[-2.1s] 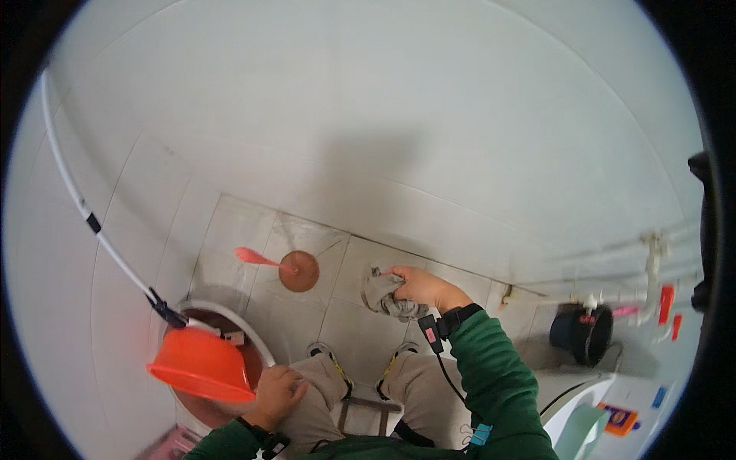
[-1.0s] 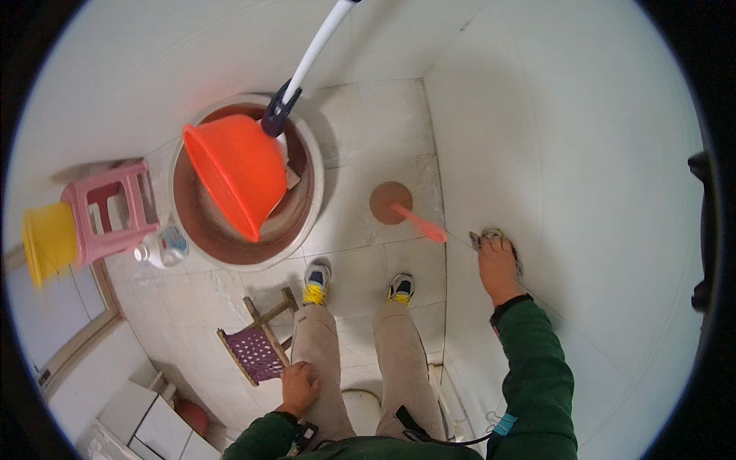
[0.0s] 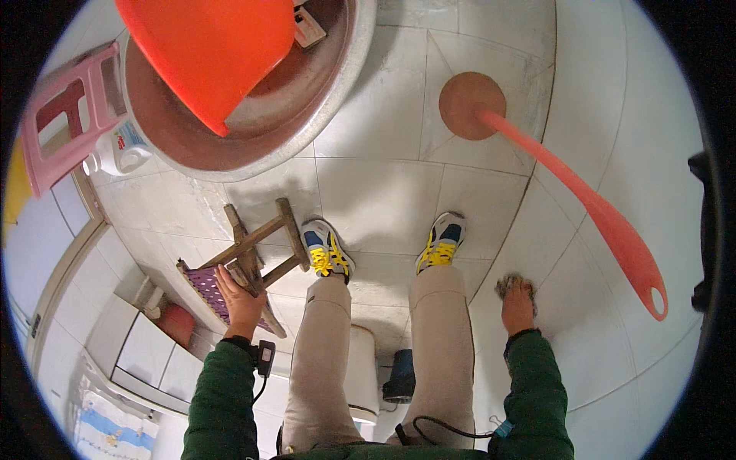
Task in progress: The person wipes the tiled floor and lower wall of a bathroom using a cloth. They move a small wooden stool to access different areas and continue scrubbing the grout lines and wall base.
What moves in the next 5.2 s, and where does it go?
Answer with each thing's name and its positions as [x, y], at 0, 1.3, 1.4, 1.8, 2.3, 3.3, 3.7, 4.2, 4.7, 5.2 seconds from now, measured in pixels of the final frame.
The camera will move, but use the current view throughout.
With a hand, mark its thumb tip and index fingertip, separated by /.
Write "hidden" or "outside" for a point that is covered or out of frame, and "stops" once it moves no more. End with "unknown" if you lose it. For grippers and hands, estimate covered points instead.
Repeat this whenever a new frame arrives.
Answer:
grey cleaning cloth: [514, 286] [524, 214] [536, 177] [521, 221] [520, 224] [508, 245] [533, 188] [546, 198] [521, 225] [514, 235]
right hand: [507, 292]/[511, 274] [520, 220]/[524, 206] [528, 193]/[533, 178] [517, 225]/[521, 211] [520, 226]/[523, 214] [510, 262]/[510, 245] [529, 220]/[533, 206] [536, 224]/[541, 206] [518, 240]/[523, 224] [512, 247]/[514, 230]

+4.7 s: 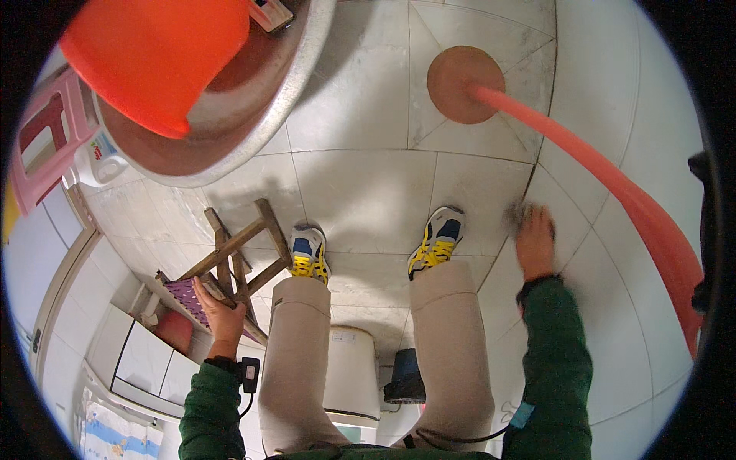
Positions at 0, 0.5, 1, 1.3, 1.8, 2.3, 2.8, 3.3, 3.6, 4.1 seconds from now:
grey cleaning cloth: [526, 217] [518, 228] [522, 230] [513, 264] [526, 248] [493, 317] [409, 398] outside outside outside
left hand: [235, 301]/[194, 277] [236, 305]/[195, 280] [237, 304]/[195, 279] [237, 301]/[196, 278] [240, 297]/[197, 274] [239, 299]/[215, 259] [297, 428]/[290, 356] outside outside outside
right hand: [523, 234]/[528, 216] [516, 241]/[518, 223] [522, 243]/[525, 224] [514, 279]/[514, 259] [529, 268]/[532, 247] [498, 311]/[494, 299] [405, 414]/[435, 358] [418, 458]/[427, 430] [416, 440]/[422, 419] [383, 452]/[386, 435]

